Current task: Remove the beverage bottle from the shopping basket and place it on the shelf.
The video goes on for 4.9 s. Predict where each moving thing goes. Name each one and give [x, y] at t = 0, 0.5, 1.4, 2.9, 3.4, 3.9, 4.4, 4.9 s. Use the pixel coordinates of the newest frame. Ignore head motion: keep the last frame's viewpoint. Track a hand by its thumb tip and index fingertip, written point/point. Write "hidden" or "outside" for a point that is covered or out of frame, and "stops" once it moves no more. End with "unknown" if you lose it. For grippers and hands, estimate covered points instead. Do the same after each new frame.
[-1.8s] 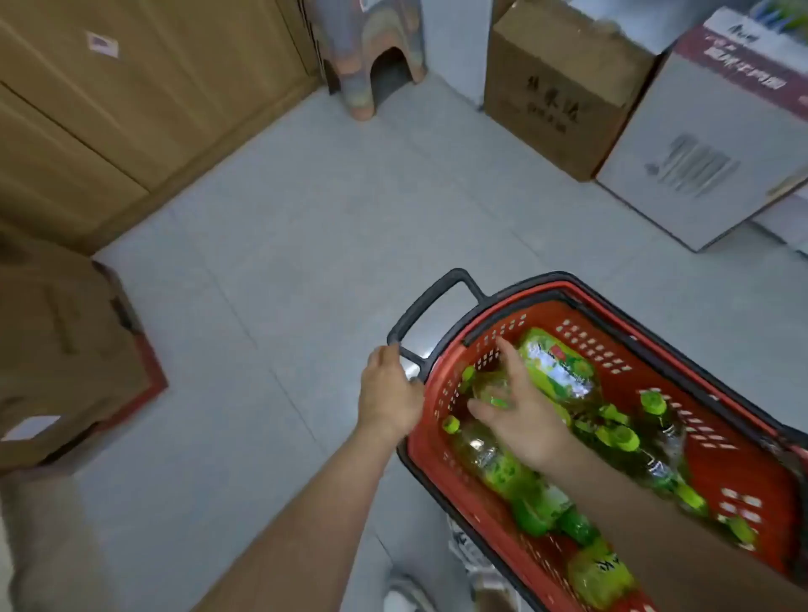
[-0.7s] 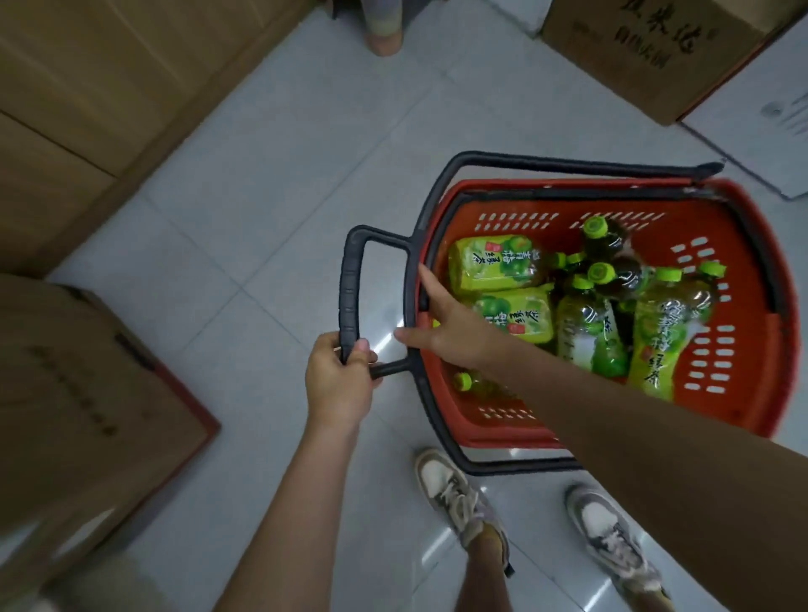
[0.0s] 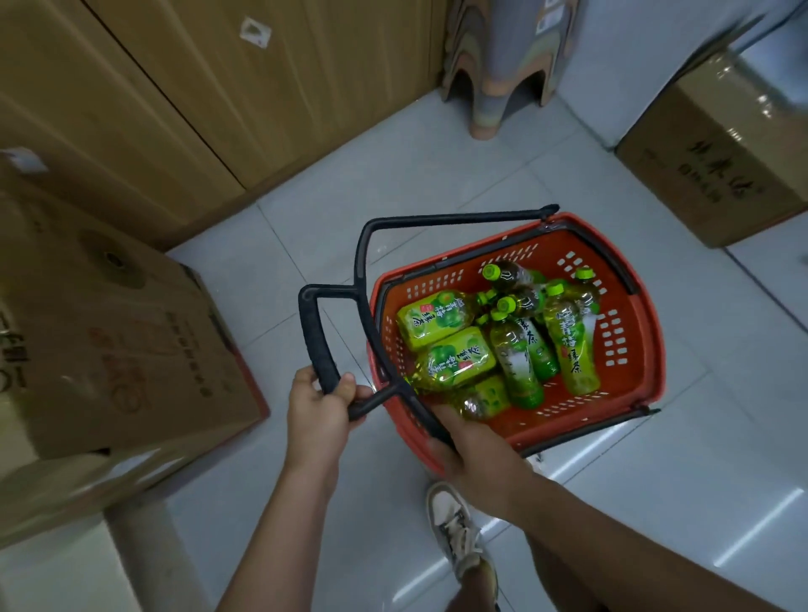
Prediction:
red shopping basket with black handles: [515, 338] [646, 248] [614, 179] [478, 288] [473, 213] [451, 158] [437, 118] outside
left hand: [346, 374]/[338, 365] outside outside [420, 214]/[416, 205] [402, 174]/[391, 164] [364, 125]/[359, 111] [325, 2]/outside outside
right hand: [425, 436]/[417, 404] [579, 166]/[579, 197] outside [578, 237]/[605, 227] [527, 122]/[561, 112] [356, 178]/[377, 155] [356, 161]/[369, 141] outside

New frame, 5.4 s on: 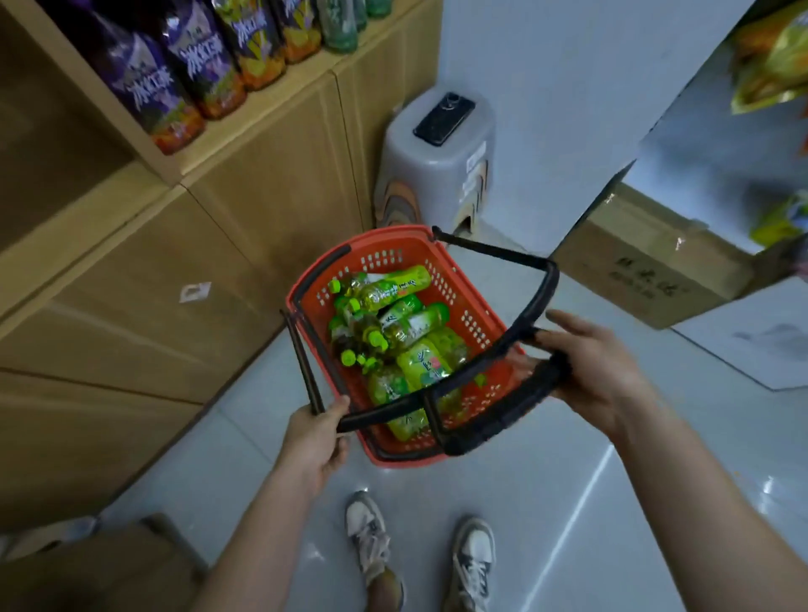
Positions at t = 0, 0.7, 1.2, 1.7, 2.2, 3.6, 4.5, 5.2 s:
red shopping basket with black handles: [401, 343] [412, 346] [425, 346] [424, 351] [424, 351] [424, 351] [424, 351] hidden
slim yellow-green plum tea bottle: [391, 289] [391, 289] [391, 289] [391, 289] [388, 288] outside outside outside
green tea bottle with white-green label: [410, 328] [410, 328] [410, 328] [410, 328] [414, 317] outside outside outside
left hand: [347, 402]/[344, 415] [372, 448]/[369, 453] [415, 461]/[411, 466] [344, 338]/[352, 313] [371, 306]/[361, 290] outside outside outside
right hand: [533, 336]/[537, 313] [494, 403]/[505, 384] [507, 364]/[518, 333] [380, 344]/[394, 315] [371, 340]/[390, 328] outside outside outside

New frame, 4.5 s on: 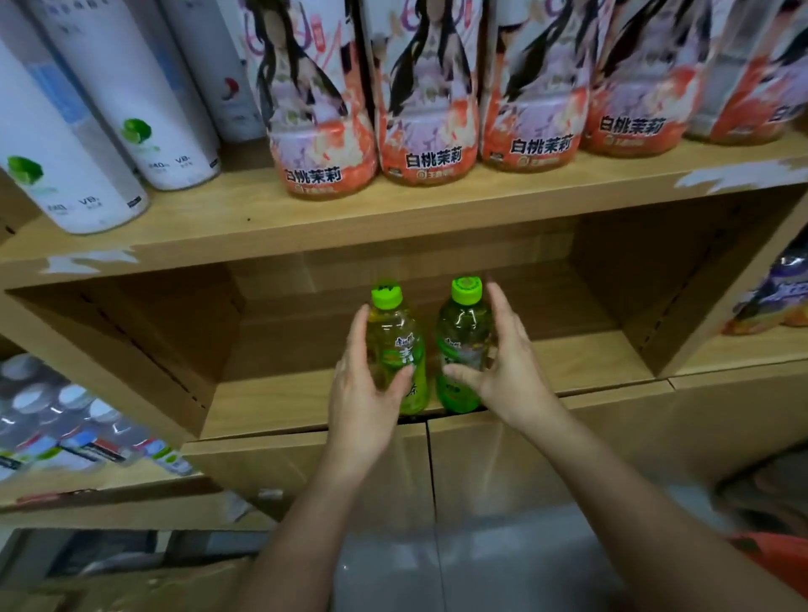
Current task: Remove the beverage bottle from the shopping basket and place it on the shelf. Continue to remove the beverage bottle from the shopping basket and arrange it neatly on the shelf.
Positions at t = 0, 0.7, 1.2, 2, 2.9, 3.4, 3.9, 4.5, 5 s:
slim yellow-green plum tea bottle: [398, 351] [327, 329] [269, 288] [250, 273] [253, 286] stops
green tea bottle with white-green label: [463, 347] [376, 333] [334, 316] [308, 324] [246, 318] [237, 320] [218, 315] stops
left hand: [414, 372]/[367, 305] [355, 364]/[331, 349] [299, 329]/[266, 310] [254, 308]/[273, 279] [265, 340]/[237, 322] [251, 338]/[226, 317] [258, 370]/[237, 325] [353, 414]/[368, 407] outside
right hand: [443, 372]/[486, 277] [375, 350]/[390, 304] [335, 348]/[359, 304] [329, 360]/[307, 338] [268, 324]/[268, 320] [264, 306]/[259, 301] [248, 325]/[243, 311] [393, 360]/[375, 359] outside

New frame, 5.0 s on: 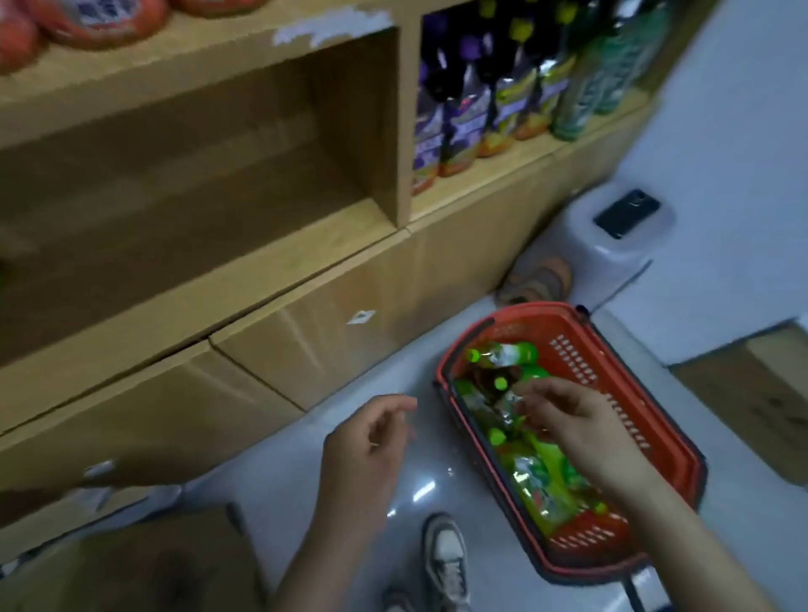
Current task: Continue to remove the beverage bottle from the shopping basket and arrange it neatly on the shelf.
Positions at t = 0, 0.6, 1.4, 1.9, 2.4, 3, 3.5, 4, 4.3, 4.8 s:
green tea bottle with white-green label: hidden [571, 416] [611, 424] [634, 441] [663, 435] [571, 592] [290, 291] [250, 227] [242, 229] [253, 226]
green tea bottle with white-green label: [480, 408] [480, 408] [480, 408] [484, 402] [557, 425] outside [131, 400] [167, 270] [168, 256] [180, 259]
left hand: [399, 416]/[423, 411] [545, 471]/[551, 458] [623, 424]/[621, 414] [503, 432]/[506, 413] [567, 419]/[563, 405] outside [21, 397]/[34, 359] [124, 248]/[129, 224] [170, 252]/[142, 198] [236, 306]/[141, 264]
right hand: [528, 402]/[515, 400] [648, 514]/[652, 481] [593, 437]/[591, 400] [639, 421]/[631, 413] [713, 396]/[642, 399] [558, 582]/[543, 487] [256, 313]/[290, 234] [229, 248]/[236, 178] [217, 245]/[240, 182] [248, 278]/[261, 214]

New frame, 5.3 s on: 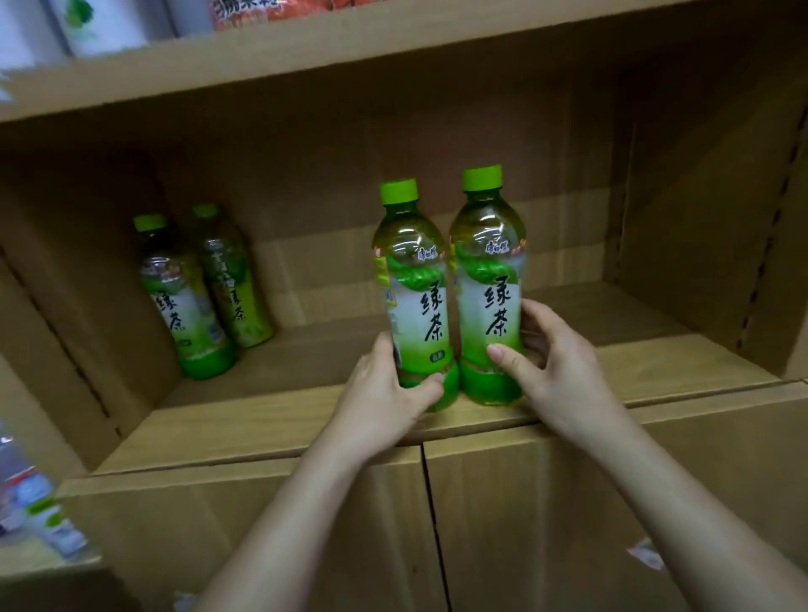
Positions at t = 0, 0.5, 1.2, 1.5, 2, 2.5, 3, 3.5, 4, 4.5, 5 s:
slim yellow-green plum tea bottle: [232, 278] [232, 278] [232, 278] [232, 278] [232, 278] [226, 263] [226, 264] [223, 282] [217, 278] [207, 275] [211, 276]
green tea bottle with white-green label: [487, 290] [363, 311] [281, 309] [277, 295] [289, 276] [300, 270] stops
green tea bottle with white-green label: [415, 298] [293, 313] [179, 324] [153, 321] [144, 318] [144, 318] [144, 318] [144, 318] [147, 313] [153, 315] [155, 318]
left hand: [450, 385]/[418, 348] [332, 386]/[282, 352] [225, 367]/[202, 304] [166, 369]/[188, 323] [281, 337]/[281, 295] [274, 314]/[276, 299] [270, 322]/[270, 293] [232, 360]/[218, 339] [179, 364]/[150, 332] [192, 379]/[144, 331] [173, 398]/[170, 337]
right hand: [484, 353]/[494, 306] [354, 368]/[377, 322] [255, 367]/[299, 323] [252, 348]/[290, 313] [291, 326]/[306, 307] [299, 283]/[299, 284] [307, 268]/[290, 277] [223, 301]/[240, 288] [227, 284]/[236, 292] [215, 274]/[232, 290] [209, 281]/[209, 300]

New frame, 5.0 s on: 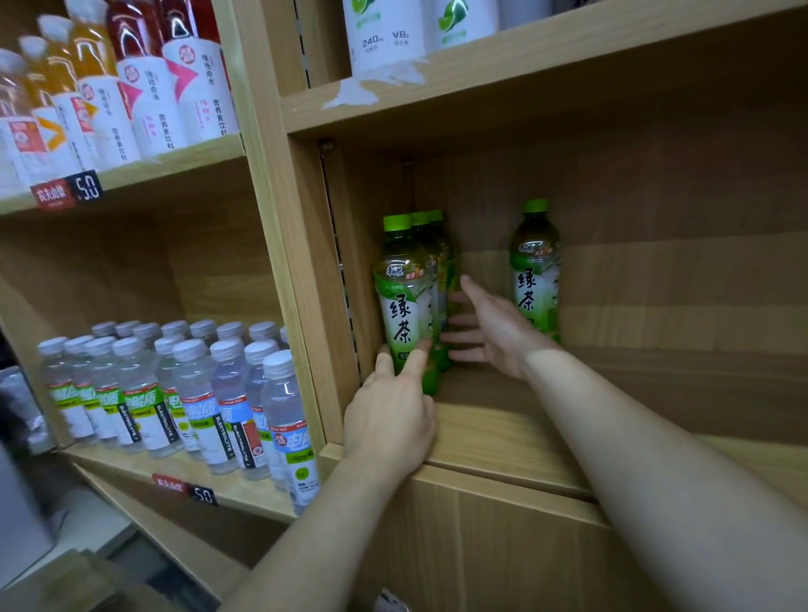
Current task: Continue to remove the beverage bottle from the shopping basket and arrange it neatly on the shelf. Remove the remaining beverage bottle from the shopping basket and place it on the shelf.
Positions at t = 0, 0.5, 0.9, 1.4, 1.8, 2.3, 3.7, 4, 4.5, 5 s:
green tea bottle with white-green label: [535, 275] [533, 283] [481, 283] [479, 283] [479, 281] [479, 281] hidden hidden hidden hidden
left hand: [421, 389]/[425, 328] [430, 377]/[425, 328] [432, 373]/[425, 328] [430, 376]/[425, 326] [430, 376]/[423, 330] [458, 361]/[481, 333] unknown
right hand: [460, 279]/[445, 299] [518, 312]/[555, 299] [483, 321]/[506, 303] [487, 296]/[496, 288] [468, 294]/[480, 286] [616, 335]/[589, 316] unknown

